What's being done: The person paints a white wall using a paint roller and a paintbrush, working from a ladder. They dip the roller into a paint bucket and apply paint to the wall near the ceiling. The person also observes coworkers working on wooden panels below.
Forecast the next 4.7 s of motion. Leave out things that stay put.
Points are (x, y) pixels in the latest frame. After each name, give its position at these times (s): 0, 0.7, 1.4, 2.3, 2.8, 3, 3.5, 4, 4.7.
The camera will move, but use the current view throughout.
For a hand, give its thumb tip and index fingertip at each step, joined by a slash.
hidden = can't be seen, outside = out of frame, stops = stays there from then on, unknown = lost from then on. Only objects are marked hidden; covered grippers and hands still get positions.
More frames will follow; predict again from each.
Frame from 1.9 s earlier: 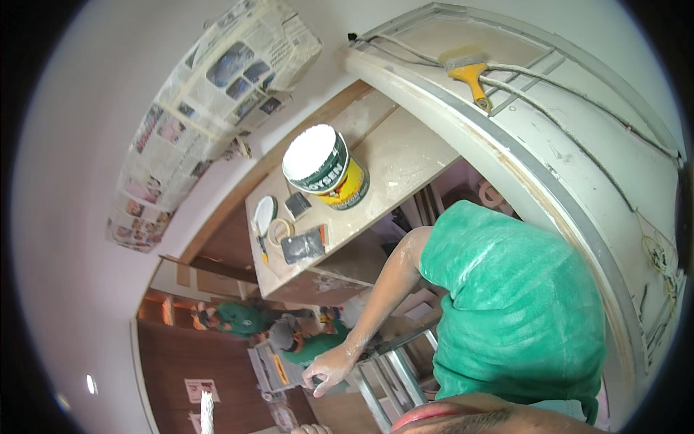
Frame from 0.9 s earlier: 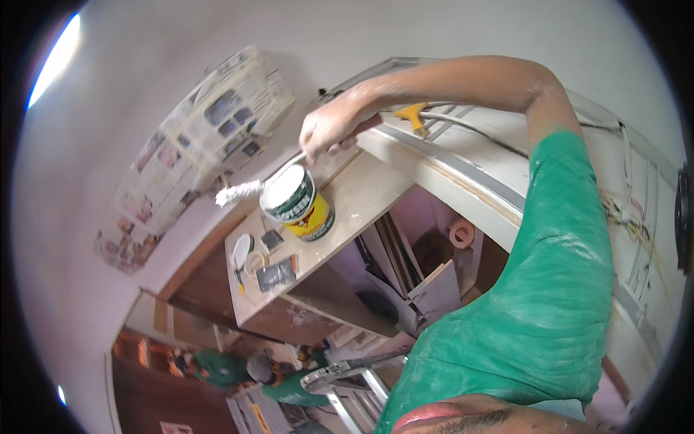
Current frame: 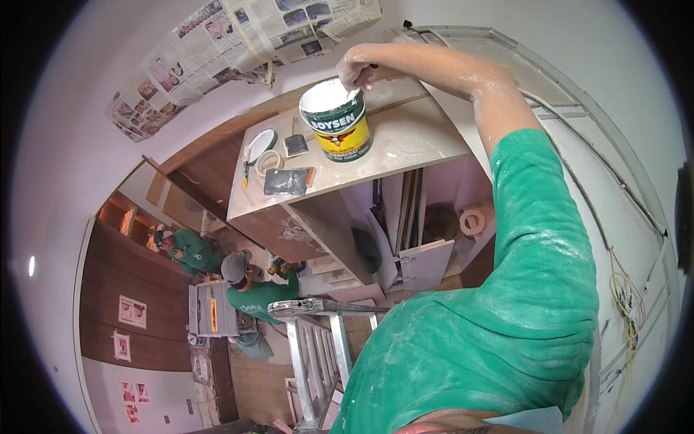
small paint roller with yellow and red handle: (350, 94) (343, 90) (340, 68) (351, 74) (363, 82) (356, 77) (366, 83) (369, 81) (367, 70)
left hand: (315, 348)/(304, 305) (316, 327)/(283, 295) (317, 329)/(290, 299) (314, 327)/(289, 298) stops
right hand: (348, 88)/(355, 91) (356, 74)/(353, 81) (368, 63)/(369, 60) (383, 86)/(375, 74) (395, 81)/(396, 71) (393, 83)/(391, 71) (400, 90)/(397, 82) (401, 85)/(397, 77) (408, 69)/(405, 58)

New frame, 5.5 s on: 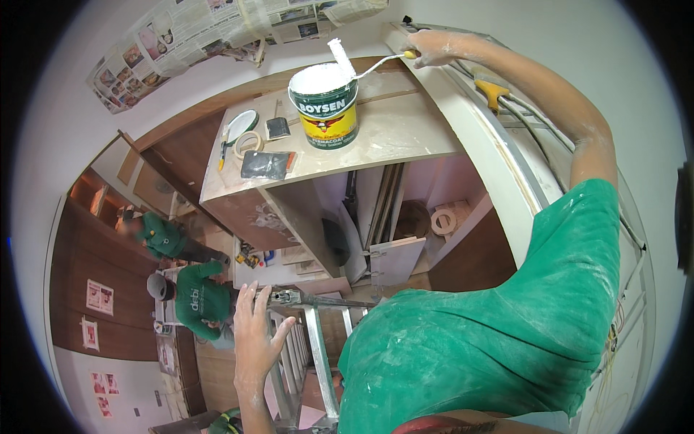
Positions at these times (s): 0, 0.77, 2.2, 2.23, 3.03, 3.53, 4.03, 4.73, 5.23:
small paint roller with yellow and red handle: (375, 66) (368, 35) outside outside outside outside outside (485, 13) (484, 32)
left hand: (290, 323)/(266, 290) (295, 314)/(271, 285) (302, 7)/outside outside outside outside outside stops
right hand: (418, 68)/(419, 57) (402, 44)/(410, 36) outside outside outside outside outside (475, 6)/(464, 7) (474, 21)/(463, 17)

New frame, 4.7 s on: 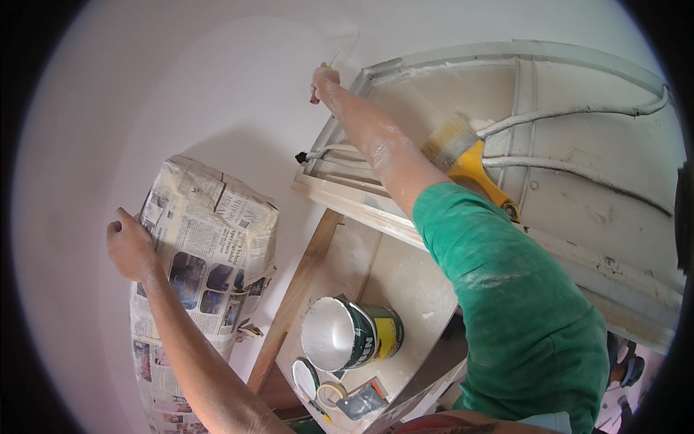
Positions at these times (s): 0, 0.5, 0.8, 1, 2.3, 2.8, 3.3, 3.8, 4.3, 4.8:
small paint roller with yellow and red handle: (336, 56) (358, 72) (355, 65) (329, 37) (177, 101) (165, 114) (253, 31) (331, 46) (357, 72) (356, 56)
right hand: (322, 61)/(317, 75) (340, 75)/(329, 85) (330, 62)/(324, 67) (305, 45)/(301, 51) (194, 127)/(204, 115) (185, 128)/(195, 114) (246, 54)/(261, 54) (313, 59)/(317, 67) (341, 74)/(333, 83) (326, 53)/(324, 58)

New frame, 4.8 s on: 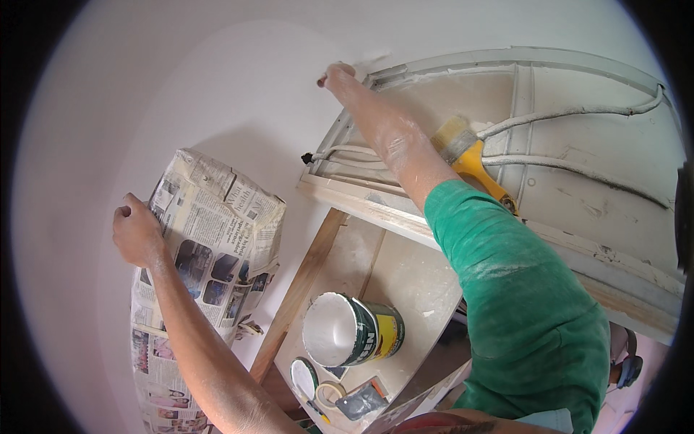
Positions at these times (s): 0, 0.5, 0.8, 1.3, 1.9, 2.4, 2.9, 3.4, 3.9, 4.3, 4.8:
small paint roller with yellow and red handle: (360, 66) (259, 24) (218, 54) (197, 85) (166, 109) (281, 28) (349, 45) (376, 77) (397, 52) (352, 37) (251, 21)
right hand: (331, 62)/(329, 67) (244, 44)/(259, 43) (215, 83)/(229, 81) (212, 110)/(226, 98) (189, 119)/(201, 104) (277, 41)/(291, 45) (338, 60)/(342, 70) (359, 86)/(354, 94) (365, 57)/(364, 60) (318, 41)/(318, 43) (231, 46)/(243, 46)

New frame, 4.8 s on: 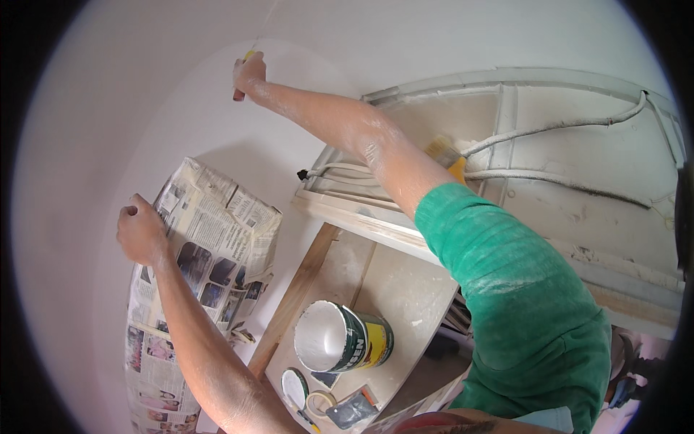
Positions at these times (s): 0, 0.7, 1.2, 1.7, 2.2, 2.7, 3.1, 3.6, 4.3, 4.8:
small paint roller with yellow and red handle: (258, 37) (186, 112) (143, 149) (184, 103) (284, 51) (337, 70) (363, 92) (369, 105) (278, 48) (215, 74)
right hand: (238, 60)/(249, 61) (203, 141)/(215, 131) (171, 156)/(177, 139) (205, 113)/(215, 100) (276, 61)/(287, 60) (329, 82)/(336, 91) (351, 101)/(350, 111) (350, 107)/(345, 111) (262, 54)/(270, 61) (205, 98)/(216, 96)

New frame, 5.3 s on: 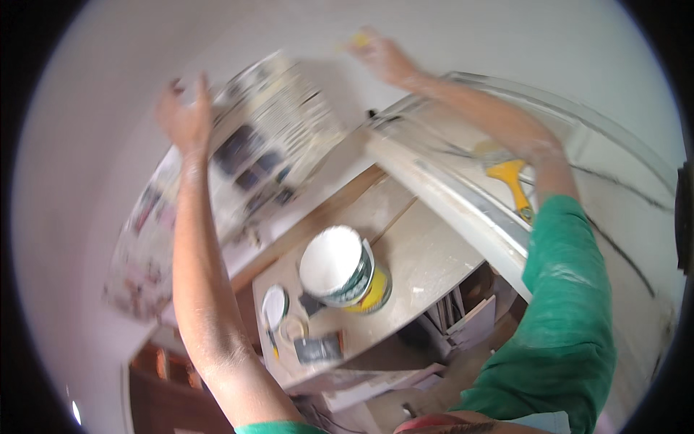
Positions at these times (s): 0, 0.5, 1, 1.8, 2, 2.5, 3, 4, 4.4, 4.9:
small paint roller with yellow and red handle: (345, 44) (264, 337) outside outside outside outside outside outside outside outside
left hand: (200, 78)/(177, 80) outside outside outside unknown
right hand: (347, 48)/(355, 42) (305, 311)/(300, 301) outside outside outside outside outside outside outside outside

